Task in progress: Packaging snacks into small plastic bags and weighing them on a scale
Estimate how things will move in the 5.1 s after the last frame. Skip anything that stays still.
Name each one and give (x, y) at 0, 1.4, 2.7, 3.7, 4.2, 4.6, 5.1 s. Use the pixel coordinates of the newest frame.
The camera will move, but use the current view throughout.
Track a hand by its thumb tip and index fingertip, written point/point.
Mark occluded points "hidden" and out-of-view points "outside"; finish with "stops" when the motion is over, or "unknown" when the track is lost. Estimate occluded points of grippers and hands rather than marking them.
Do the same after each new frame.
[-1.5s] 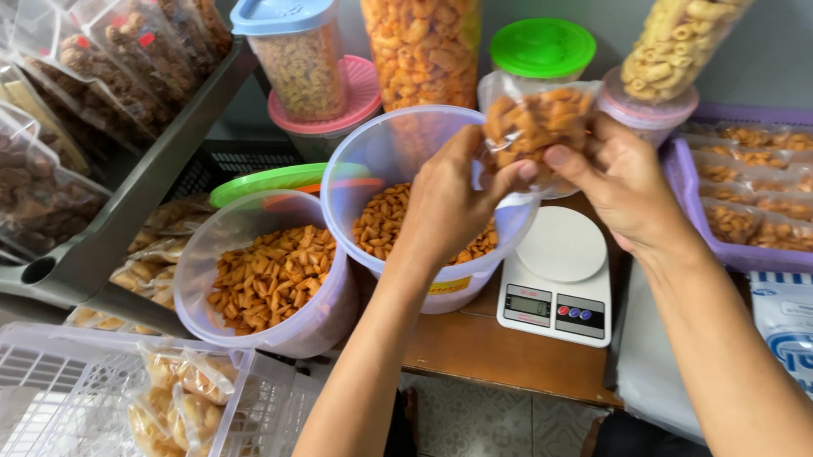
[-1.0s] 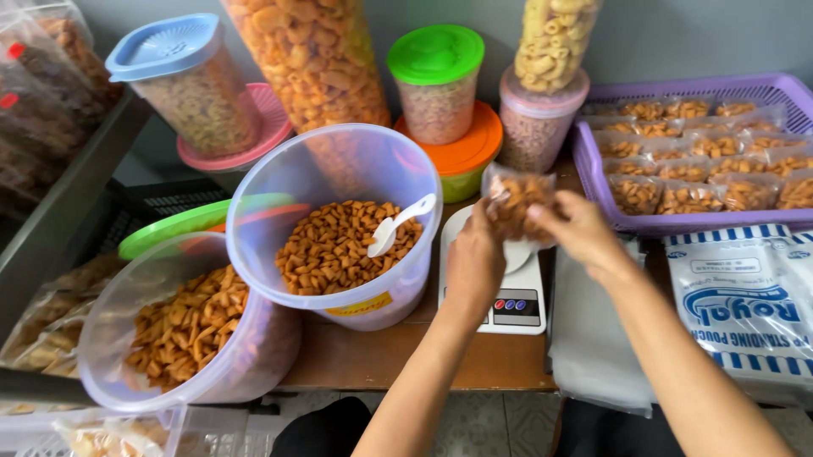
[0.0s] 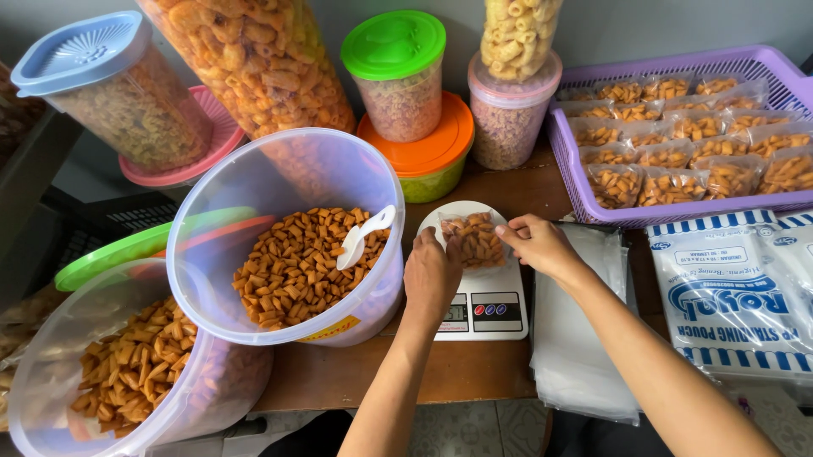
small clear bag of orange snacks: (473, 241) (609, 84) (582, 84) stops
small clear plastic bag: hidden hidden hidden (593, 371) (592, 367) (543, 346) (419, 170)
left hand: (454, 241)/(434, 232) (587, 115)/(589, 103) (602, 122)/(608, 106) (568, 360)/(565, 363) (558, 340)/(554, 351) (488, 344)/(506, 350) (325, 271)/(312, 277)
right hand: (497, 231)/(510, 229) (621, 110)/(629, 90) (613, 92)/(611, 83) (595, 385)/(585, 365) (585, 383)/(618, 338) (539, 354)/(529, 338) (383, 246)/(394, 235)

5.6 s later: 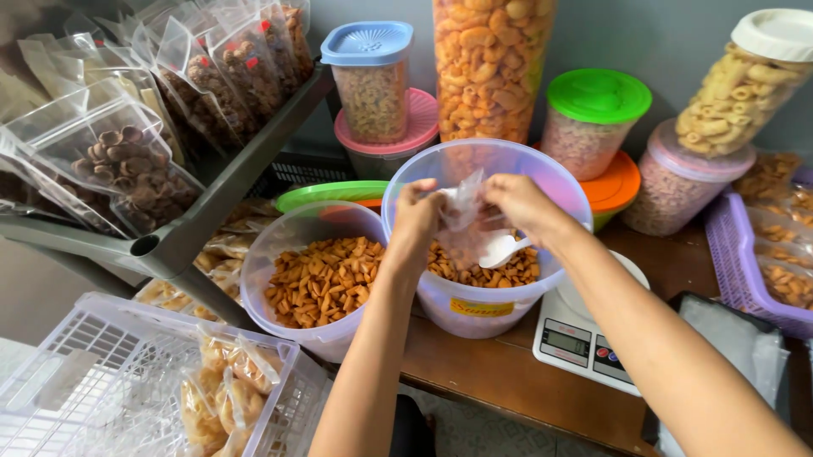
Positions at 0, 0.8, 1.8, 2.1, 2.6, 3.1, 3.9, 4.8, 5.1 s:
small clear plastic bag: (467, 218) (463, 197) (476, 196) (474, 193) (466, 214) (443, 217) (459, 218) (450, 205) (449, 203)
white plastic scoop: (508, 248) (508, 248) (508, 248) (508, 248) (508, 248) (508, 248) (508, 248) (487, 258) (463, 252)
left hand: (445, 201)/(436, 186) (471, 210)/(449, 176) (461, 194)/(436, 171) (465, 205)/(446, 175) (455, 216)/(445, 189) (433, 211)/(429, 191) (476, 242)/(455, 192) (471, 224)/(433, 181) (471, 221)/(433, 179)
right hand: (481, 196)/(475, 198) (478, 191)/(470, 183) (492, 181)/(471, 165) (485, 175)/(475, 155) (482, 220)/(482, 194) (465, 217)/(446, 219) (458, 208)/(452, 204) (508, 257)/(507, 244) (466, 258)/(475, 248)

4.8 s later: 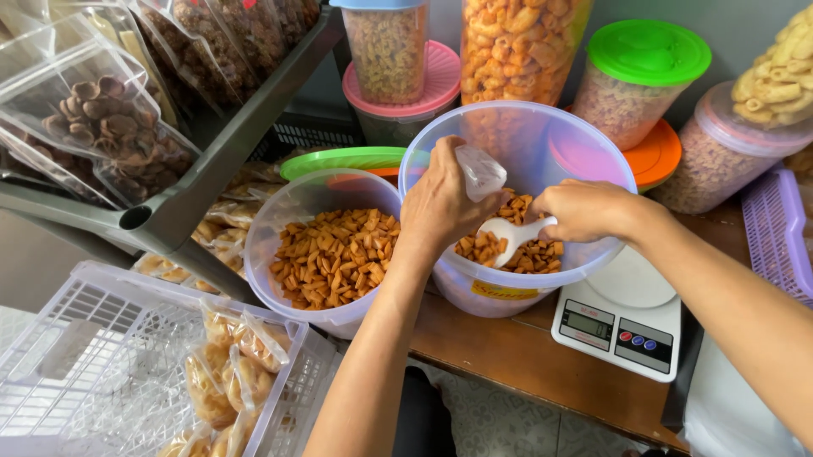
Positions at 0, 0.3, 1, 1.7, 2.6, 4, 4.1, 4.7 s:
white plastic scoop: (514, 235) (489, 227) (556, 137) (520, 120) (557, 244) (549, 126) (540, 127) (538, 170)
right hand: (539, 235)/(536, 220) (491, 234)/(501, 223) (603, 158)/(589, 138) (577, 152)/(555, 115) (582, 237)/(567, 232) (582, 145)/(572, 119) (578, 152)/(562, 122) (568, 177)/(557, 170)

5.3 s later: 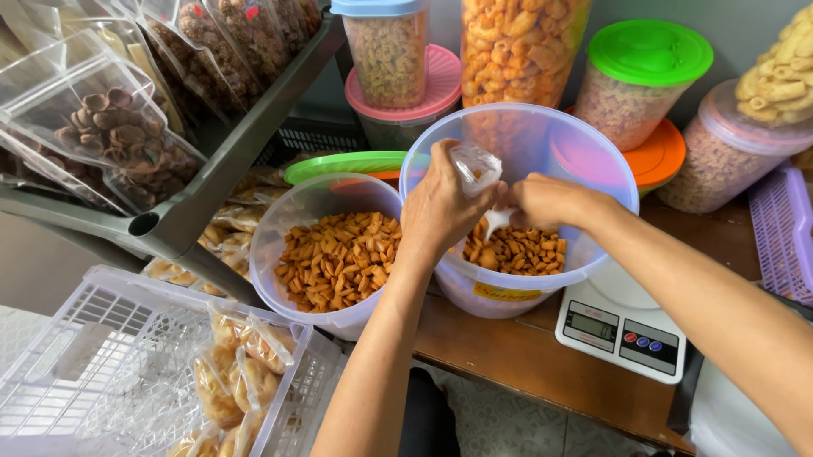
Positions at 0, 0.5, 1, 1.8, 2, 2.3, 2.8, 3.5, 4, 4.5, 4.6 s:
white plastic scoop: (498, 220) (508, 247) (563, 197) (525, 133) (520, 137) (512, 133) (540, 120) (507, 255) (501, 233) (564, 155) (560, 143)
right hand: (510, 222)/(501, 214) (531, 246)/(516, 239) (609, 195)/(588, 190) (566, 153)/(545, 123) (563, 162)/(547, 126) (562, 162)/(542, 128) (587, 149)/(570, 116) (529, 246)/(524, 243) (532, 230)/(514, 220) (622, 162)/(602, 151) (618, 152)/(597, 142)

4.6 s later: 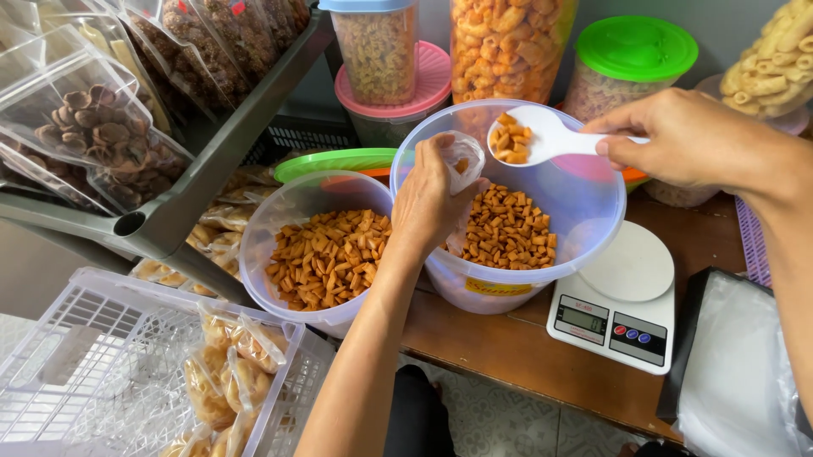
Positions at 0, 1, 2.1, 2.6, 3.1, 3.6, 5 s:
small clear plastic bag: (462, 171) (457, 174) (451, 161) (451, 161) (450, 160) (451, 161) (483, 202)
white plastic scoop: (547, 138) (501, 110) (482, 235) (491, 236) (536, 116) (510, 118) (532, 224)
left hand: (484, 185)/(450, 142) (480, 165)/(438, 138) (483, 167)/(436, 128) (484, 169)/(436, 127) (483, 171)/(434, 129) (481, 172)/(432, 129) (471, 163)/(479, 156)
right hand: (605, 147)/(584, 136) (555, 133)/(543, 120) (509, 236)/(505, 230) (515, 231)/(504, 229) (587, 125)/(562, 115) (550, 130)/(523, 111) (522, 173)/(526, 153)

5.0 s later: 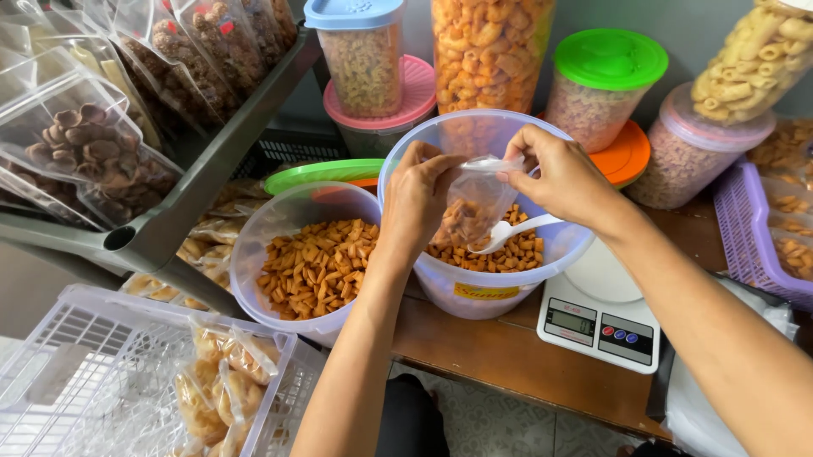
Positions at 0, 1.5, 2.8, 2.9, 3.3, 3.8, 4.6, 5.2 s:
small clear plastic bag: (470, 207) (495, 183) (488, 173) (488, 173) (474, 200) (485, 184) (550, 156) outside
left hand: (457, 170)/(464, 163) (480, 199)/(467, 198) (452, 157)/(456, 186) (451, 157)/(456, 173) (443, 164)/(434, 132) (510, 182)/(451, 133) (561, 192)/(517, 138) outside/(810, 179)
right hand: (507, 179)/(510, 160) (558, 118)/(551, 110) (517, 176)/(517, 147) (512, 182)/(516, 153) (475, 241)/(474, 155) (498, 201)/(500, 172) (549, 218)/(552, 145) outside

